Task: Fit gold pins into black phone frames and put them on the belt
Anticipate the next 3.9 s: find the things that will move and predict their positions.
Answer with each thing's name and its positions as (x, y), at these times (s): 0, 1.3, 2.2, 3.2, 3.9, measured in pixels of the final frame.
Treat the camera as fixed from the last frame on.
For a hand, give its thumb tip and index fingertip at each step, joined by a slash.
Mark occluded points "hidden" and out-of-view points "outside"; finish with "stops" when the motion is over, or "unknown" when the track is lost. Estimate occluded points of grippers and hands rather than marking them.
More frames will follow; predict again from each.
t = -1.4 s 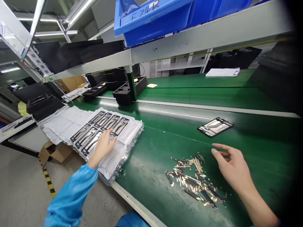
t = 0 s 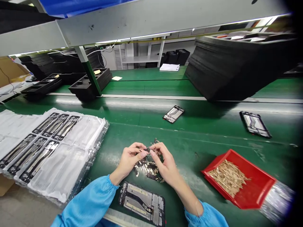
small black and gold strip: (147, 151) (157, 177) (162, 193) (152, 195) (151, 195)
left hand: (147, 153)/(148, 155) (160, 177)/(159, 177) (164, 197)/(165, 183) (136, 213)/(140, 186) (139, 214)/(142, 194)
right hand: (151, 152)/(148, 153) (249, 189)/(242, 179) (200, 190)/(194, 182) (154, 194)/(155, 201) (156, 200)/(154, 190)

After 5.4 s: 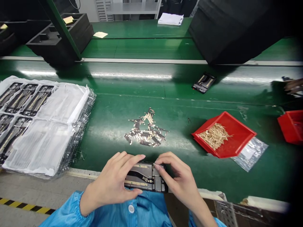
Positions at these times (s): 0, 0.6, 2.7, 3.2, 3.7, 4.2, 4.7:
black phone frame: (143, 177) (144, 163) (185, 66) stops
black phone frame: (12, 137) (12, 137) (12, 137) (12, 137) (4, 141) (122, 162) (132, 162)
left hand: (140, 187)/(144, 157) (134, 159)/(135, 163) unknown
right hand: (158, 165)/(157, 163) (160, 166)/(157, 168) (165, 104)/(163, 99) (160, 105)/(158, 102) (156, 105)/(155, 104) (138, 119)/(137, 124) (140, 116)/(138, 123)

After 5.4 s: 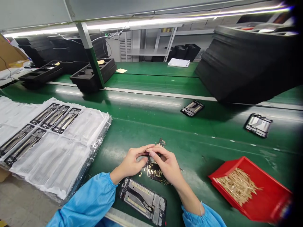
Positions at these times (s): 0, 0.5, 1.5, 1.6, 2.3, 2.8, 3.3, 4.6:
black phone frame: (143, 201) (143, 201) (143, 201) (143, 201) (143, 201) (141, 201) (147, 208) (153, 217)
small black and gold strip: (147, 153) (151, 154) (167, 198) (167, 193) (159, 194) (154, 194) hidden hidden
left hand: (151, 155)/(155, 147) (153, 157)/(156, 160) (165, 201)/(163, 209) (165, 201)/(170, 198) (145, 180)/(149, 176) (138, 215)/(145, 187) (143, 216)/(145, 196) (147, 204)/(146, 201)
right hand: (150, 151)/(146, 153) (258, 201)/(251, 190) (201, 196)/(196, 194) (232, 197)/(226, 190) (163, 195)/(162, 200) (157, 195)/(157, 200) (160, 205)/(157, 201) (171, 219)/(164, 219)

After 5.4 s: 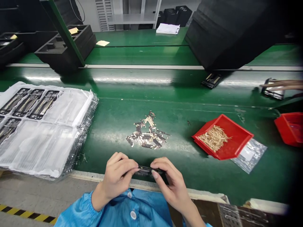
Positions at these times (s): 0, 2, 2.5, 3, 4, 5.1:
black phone frame: (144, 172) (177, 63) stops
black phone frame: (7, 131) (7, 131) outside (124, 161) (135, 156) (135, 156)
left hand: (134, 165)/(137, 168) (9, 140)/(8, 134) outside (118, 153)/(125, 147) (143, 125)/(142, 125) (140, 119)/(133, 132)

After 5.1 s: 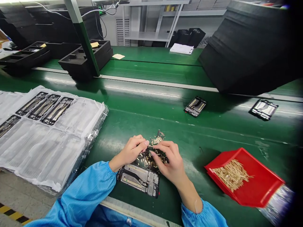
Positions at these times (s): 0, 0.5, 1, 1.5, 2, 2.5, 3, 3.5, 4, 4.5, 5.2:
black phone frame: (139, 180) (139, 180) (139, 180) (139, 180) (139, 180) (139, 180) (142, 182) (142, 196) stops
small black and gold strip: (150, 148) (150, 147) (152, 147) (155, 145) (174, 187) (171, 193) (163, 186) (152, 187) stops
left hand: (149, 141)/(140, 153) (150, 141)/(143, 155) (156, 156)/(163, 143) (157, 150)/(156, 146) (178, 197)/(174, 203) (178, 198)/(168, 201) (141, 197)/(141, 173) (134, 205)/(139, 180) (135, 204)/(139, 183) (135, 204)/(138, 186) (135, 207)/(143, 185)
right hand: (154, 151)/(153, 147) (155, 152)/(151, 149) (155, 149)/(151, 149) (257, 185)/(251, 178) (180, 195)/(173, 188) (230, 190)/(223, 179) (168, 187)/(166, 189) (155, 188)/(155, 196) (155, 187)/(155, 196) (154, 187)/(154, 195) (155, 190)/(153, 192)

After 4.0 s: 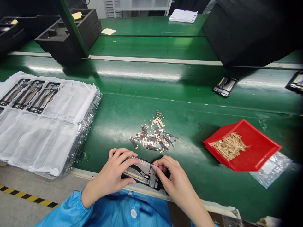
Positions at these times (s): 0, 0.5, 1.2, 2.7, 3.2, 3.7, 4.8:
black phone frame: (141, 173) (141, 172) (142, 173) (154, 182) (154, 176) (147, 180) (185, 77)
left hand: (136, 180)/(138, 162) (136, 180)/(138, 165) (136, 183)/(143, 163) (147, 173)/(151, 161) (140, 170)/(139, 172) (139, 172)/(142, 177) (131, 160)/(131, 151)
right hand: (155, 165)/(155, 172) (154, 164)/(154, 171) (155, 167)/(153, 169) (170, 174)/(166, 177) (166, 177)/(166, 180) (161, 184)/(151, 182) (175, 90)/(183, 84)

